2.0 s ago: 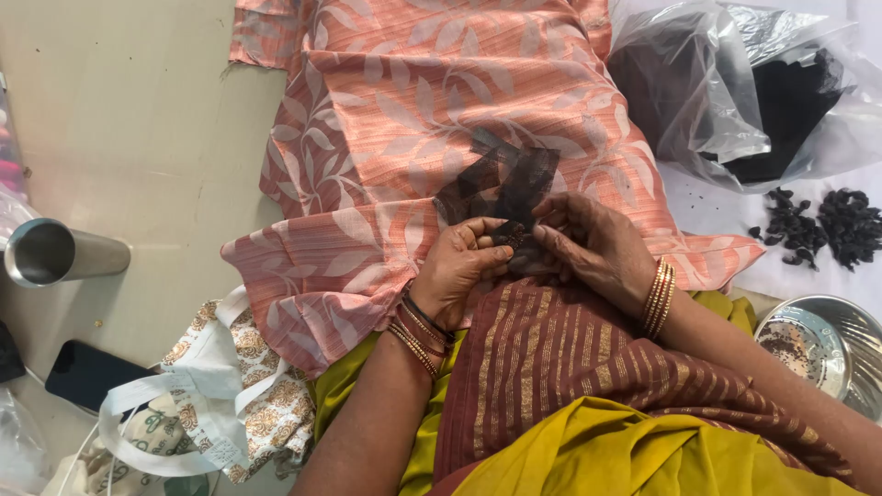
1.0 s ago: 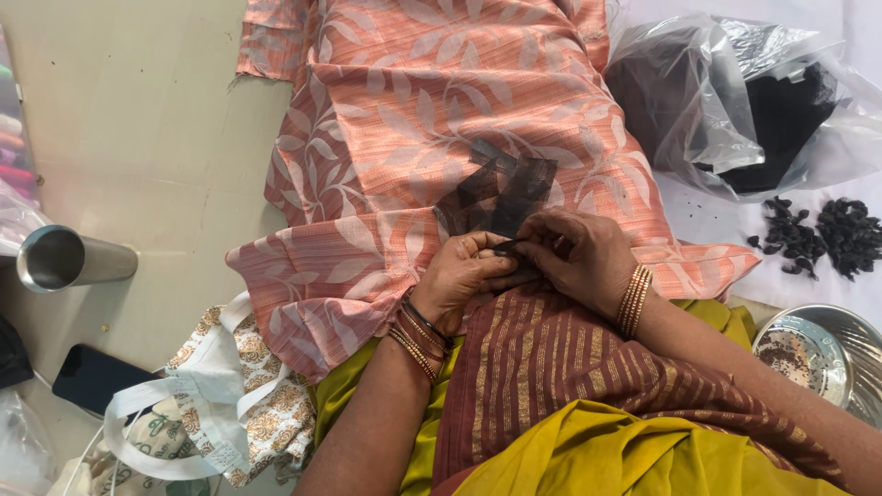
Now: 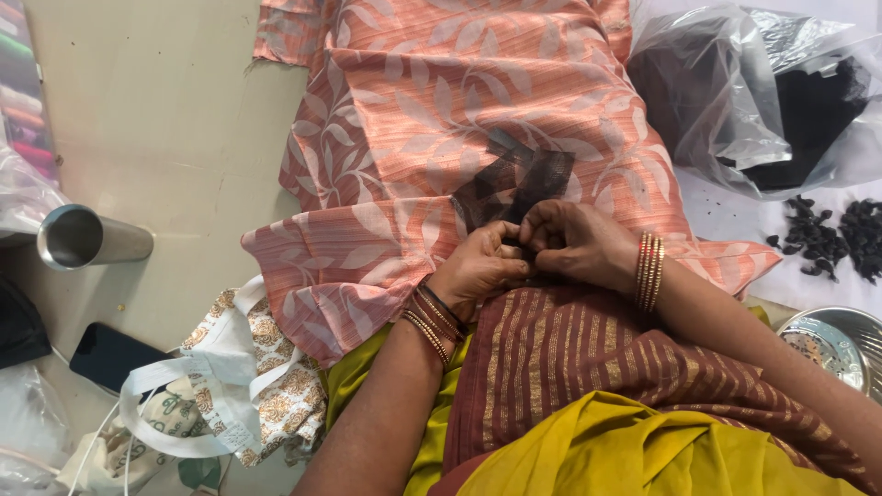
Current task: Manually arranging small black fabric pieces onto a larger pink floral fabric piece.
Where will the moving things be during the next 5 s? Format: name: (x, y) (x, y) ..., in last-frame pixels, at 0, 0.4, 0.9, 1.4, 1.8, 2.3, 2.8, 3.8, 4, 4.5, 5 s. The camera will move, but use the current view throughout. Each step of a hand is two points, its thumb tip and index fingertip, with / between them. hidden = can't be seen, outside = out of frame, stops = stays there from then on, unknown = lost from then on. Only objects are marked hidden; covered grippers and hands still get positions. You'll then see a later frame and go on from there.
small black mesh fabric piece: (526, 252) (536, 254) (542, 245) (542, 249) (544, 241) (542, 237) (540, 240) (541, 237) (537, 233) (534, 236) (530, 244)
left hand: (530, 266)/(533, 236) (534, 264)/(536, 237) (527, 249)/(526, 236) (530, 243)/(531, 234) (530, 241)/(526, 229) (522, 231)/(521, 223) (522, 233)/(522, 225) (526, 235)/(530, 229) (526, 234)/(528, 230) (513, 221)/(509, 221) (518, 227)/(515, 228)
right hand: (535, 262)/(527, 243) (549, 247)/(551, 239) (560, 230)/(558, 225) (562, 243)/(556, 240) (572, 228)/(562, 222) (574, 228)/(554, 224) (561, 237)/(554, 236) (552, 234)/(548, 231) (546, 232)/(540, 231) (551, 253)/(547, 227) (543, 241)/(537, 227)

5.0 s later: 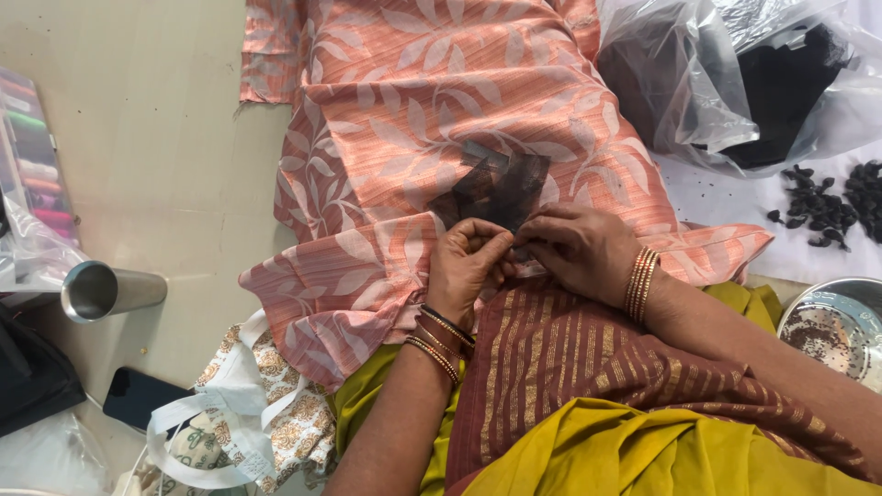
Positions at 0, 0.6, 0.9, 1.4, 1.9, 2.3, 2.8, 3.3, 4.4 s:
small black mesh fabric piece: (520, 252) (522, 255) (523, 254) (528, 245) (528, 250) (546, 256) (545, 250) (555, 248) (554, 244)
left hand: (508, 236)/(506, 237) (514, 245)/(507, 228) (510, 245)/(487, 214) (508, 245)/(524, 232) (519, 242)/(528, 237) (535, 258)/(538, 249) (535, 253)/(544, 246) (548, 261)/(535, 241) (543, 252)/(517, 231)
right hand: (531, 249)/(523, 235) (534, 248)/(522, 218) (532, 250)/(526, 236) (535, 242)/(528, 229) (541, 258)/(522, 240) (556, 253)/(559, 249) (577, 287)/(540, 228) (570, 257)/(571, 259) (568, 251)/(576, 261)

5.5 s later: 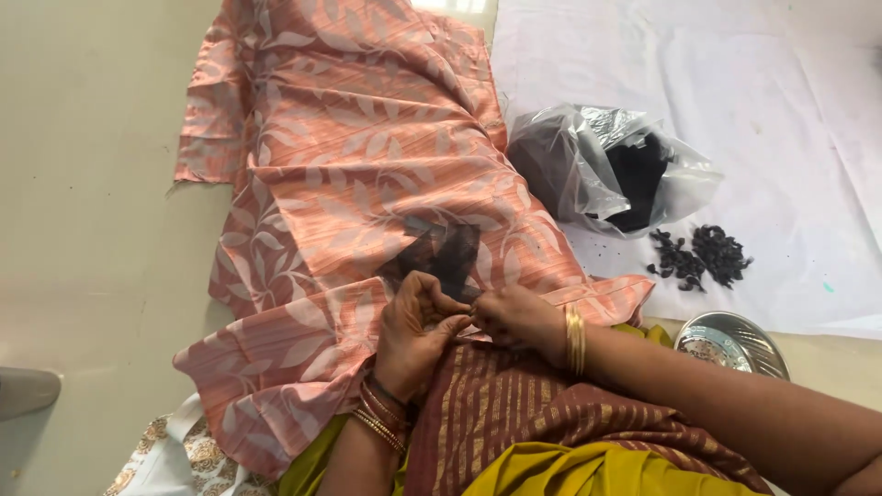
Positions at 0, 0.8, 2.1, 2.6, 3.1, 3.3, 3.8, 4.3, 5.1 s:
small black mesh fabric piece: (470, 300) (459, 314) (456, 310) (458, 313) (463, 315) (464, 314) (467, 310) (467, 316) (466, 326)
left hand: (464, 315)/(444, 296) (446, 310)/(427, 296) (451, 323)/(438, 303) (456, 321)/(443, 301) (450, 314)/(443, 298) (457, 330)/(458, 312) (462, 320)/(463, 310) (439, 313)/(450, 311) (455, 328)/(464, 320)
right hand: (478, 310)/(486, 321) (482, 324)/(466, 297) (478, 335)/(456, 312) (461, 335)/(472, 327) (474, 325)/(477, 336) (476, 348)/(476, 335) (475, 315)/(485, 334) (465, 339)/(453, 303) (467, 333)/(481, 348)

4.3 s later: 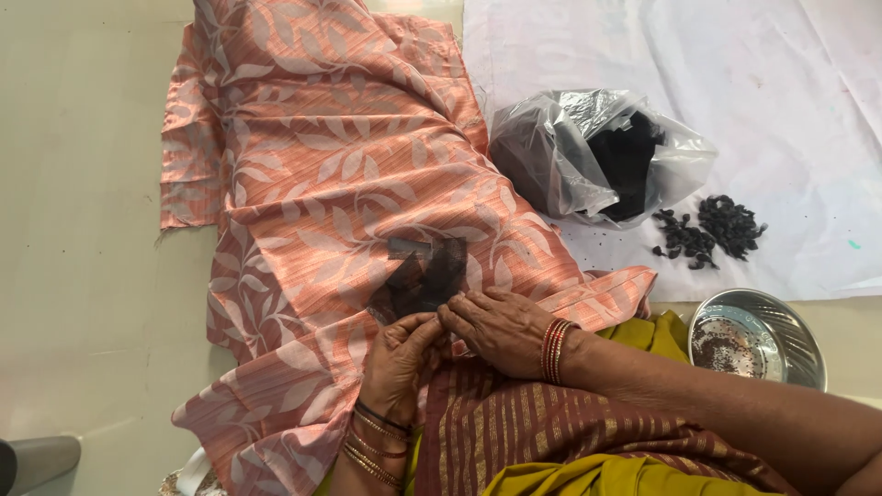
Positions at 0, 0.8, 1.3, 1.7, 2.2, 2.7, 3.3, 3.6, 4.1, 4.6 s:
small black mesh fabric piece: hidden hidden hidden hidden hidden (428, 304) (428, 292) (426, 293) (416, 290) (408, 290)
left hand: (433, 320)/(444, 316) (450, 336)/(458, 328) (458, 356)/(470, 330) (442, 333)/(439, 302) (460, 375)/(466, 351) (467, 395)/(474, 381) (425, 343)/(409, 340) (379, 319)/(332, 302) (386, 300)/(363, 296) (374, 314)/(363, 304)
right hand: (461, 345)/(446, 308) (464, 337)/(481, 350) (469, 333)/(486, 352) (658, 228)/(645, 253) (711, 236)/(711, 224) (450, 338)/(439, 299) (450, 284)/(440, 270) (448, 289)/(434, 266) (445, 285)/(439, 271) (455, 269)/(442, 254)

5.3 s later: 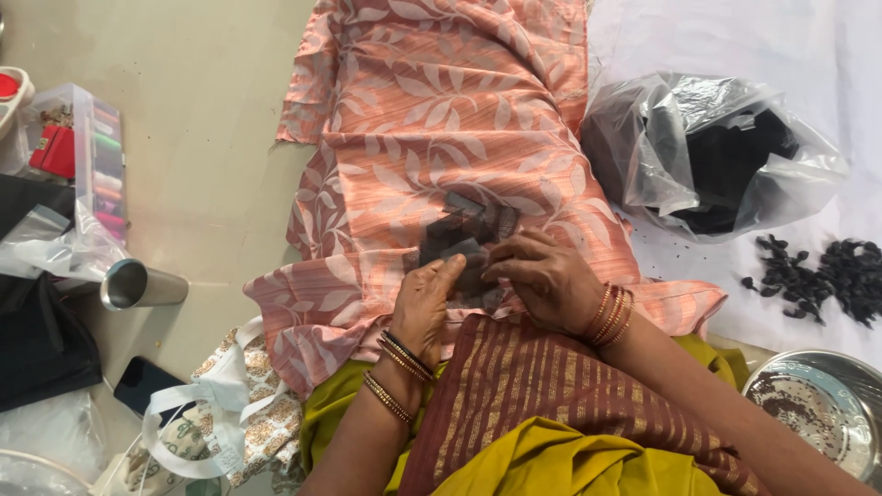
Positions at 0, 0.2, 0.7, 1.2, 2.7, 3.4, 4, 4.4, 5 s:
small black mesh fabric piece: (469, 265) (472, 278) (472, 291) (478, 291) (481, 279) (476, 279) (483, 280) stops
left hand: (459, 254)/(482, 265) (460, 263)/(476, 259) (467, 281)/(472, 276) (470, 281)/(475, 274) (482, 286)/(490, 262) stops
right hand: (509, 279)/(491, 276) (582, 252)/(576, 233) (839, 416)/(842, 405) (756, 410)/(765, 374) (489, 270)/(484, 261) (484, 266)/(480, 256) (489, 264)/(485, 257) (740, 277)/(730, 259) (686, 283)/(683, 268)

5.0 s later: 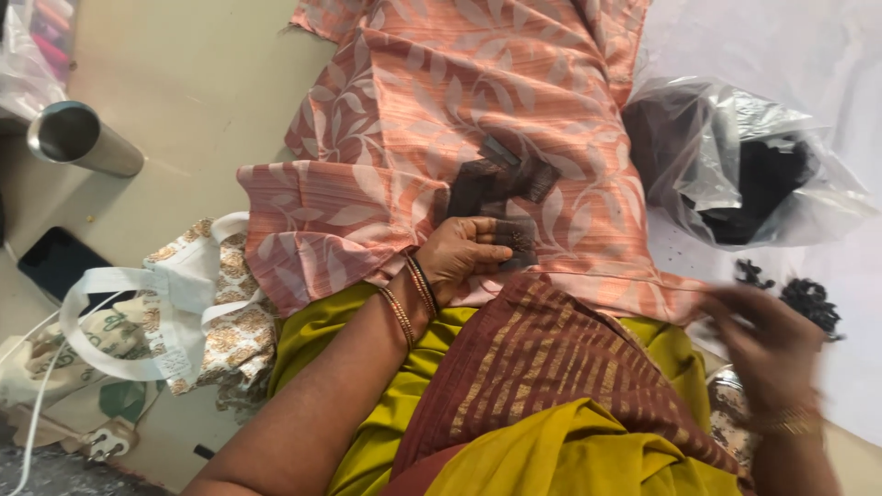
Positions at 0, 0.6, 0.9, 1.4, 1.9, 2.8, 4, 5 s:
small black mesh fabric piece: (515, 242) (515, 236) (518, 238) (520, 241) (523, 240) (525, 245) (524, 252) (530, 254)
right hand: (709, 306)/(709, 291) (540, 242)/(534, 213) (529, 243)/(529, 205) (531, 240)/(536, 230) (551, 242)/(538, 214) (549, 256)/(540, 243) (544, 263)/(546, 248) (551, 250)/(555, 236)

